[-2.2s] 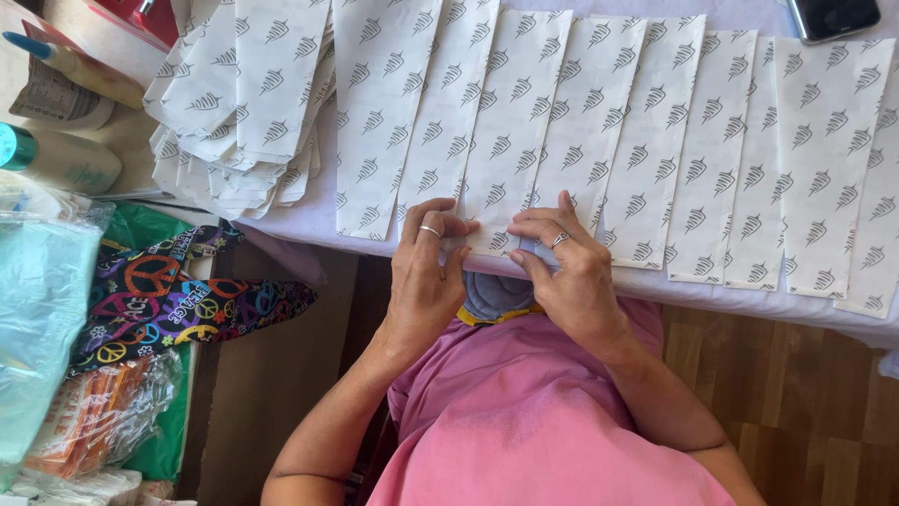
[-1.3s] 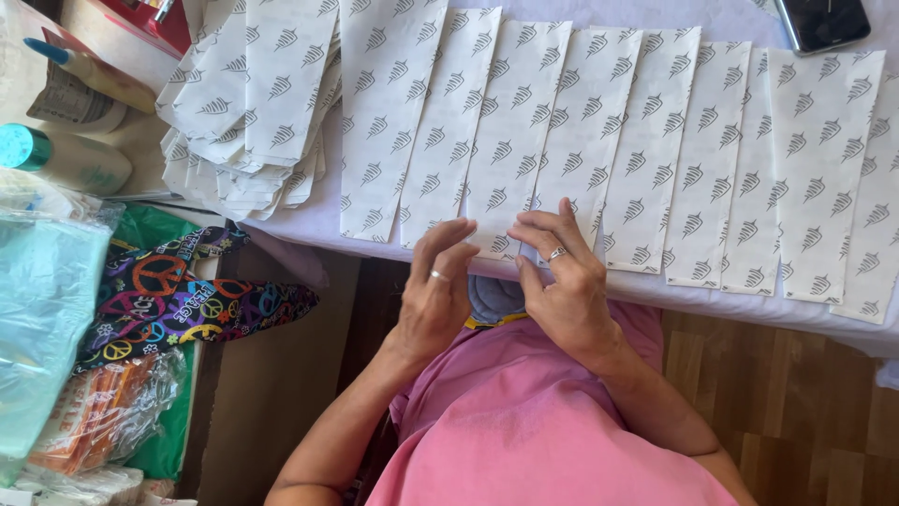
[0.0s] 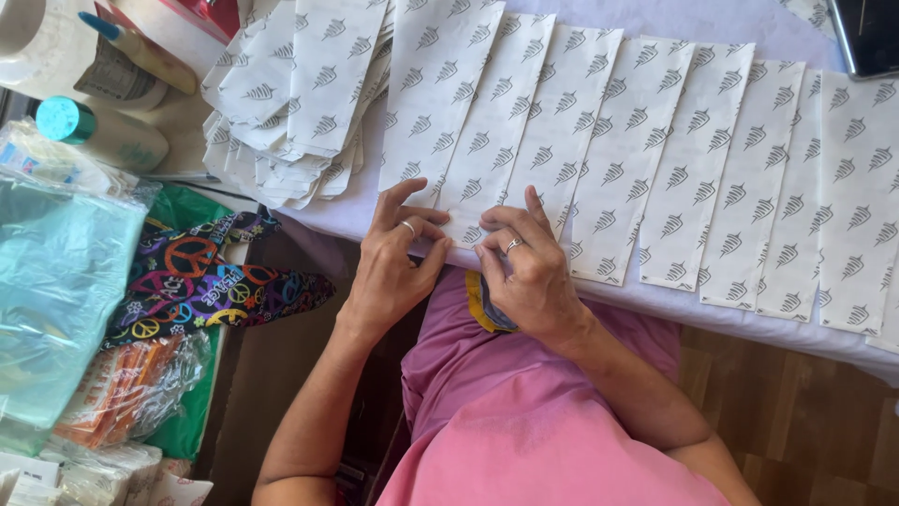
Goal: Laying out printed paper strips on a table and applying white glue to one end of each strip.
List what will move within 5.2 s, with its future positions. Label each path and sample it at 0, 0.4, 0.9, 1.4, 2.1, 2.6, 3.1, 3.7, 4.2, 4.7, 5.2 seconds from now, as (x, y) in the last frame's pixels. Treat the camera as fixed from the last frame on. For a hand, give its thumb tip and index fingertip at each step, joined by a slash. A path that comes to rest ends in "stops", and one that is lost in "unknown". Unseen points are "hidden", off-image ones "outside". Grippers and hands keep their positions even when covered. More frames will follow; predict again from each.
left hand: (446, 237)/(435, 240) (442, 239)/(434, 216) (442, 230)/(431, 213) (433, 233)/(441, 222) (383, 236)/(381, 232) (386, 225)/(375, 228) (388, 224)/(365, 217) (400, 227)/(361, 209) (388, 221)/(352, 207) stops
right hand: (475, 243)/(487, 250) (470, 242)/(475, 224) (484, 243)/(477, 222) (478, 242)/(477, 222) (409, 243)/(415, 238) (410, 231)/(424, 239) (402, 233)/(417, 227) (414, 231)/(419, 230) (414, 239)/(416, 229) (411, 234)/(425, 238) (410, 234)/(428, 242)

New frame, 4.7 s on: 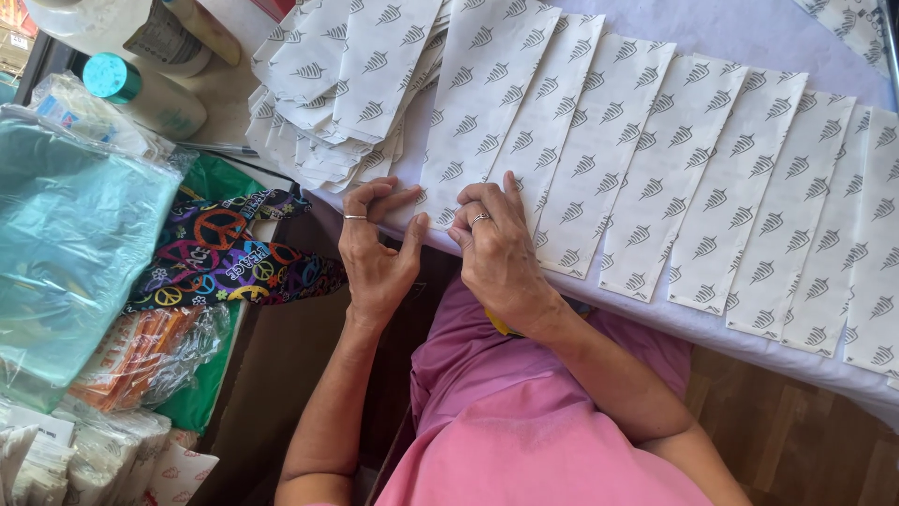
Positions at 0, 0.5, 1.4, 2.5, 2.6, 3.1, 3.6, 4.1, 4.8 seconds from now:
printed paper strip: (479, 108) (481, 111) (480, 112) (478, 109) (476, 105) (463, 102) (463, 102) (463, 102) (466, 95)
left hand: (423, 210)/(390, 194) (420, 209)/(392, 195) (423, 213)/(386, 194) (425, 209)/(390, 193) (422, 210)/(394, 193) (513, 272)/(498, 264) (530, 314)/(512, 304) (534, 304)/(529, 301) (512, 144)/(520, 94)
right hand: (445, 227)/(459, 233) (443, 227)/(461, 237) (441, 222)/(465, 209) (450, 230)/(463, 208) (450, 230)/(464, 207) (578, 321)/(586, 304) (560, 304)/(557, 293) (557, 308)/(561, 300) outside

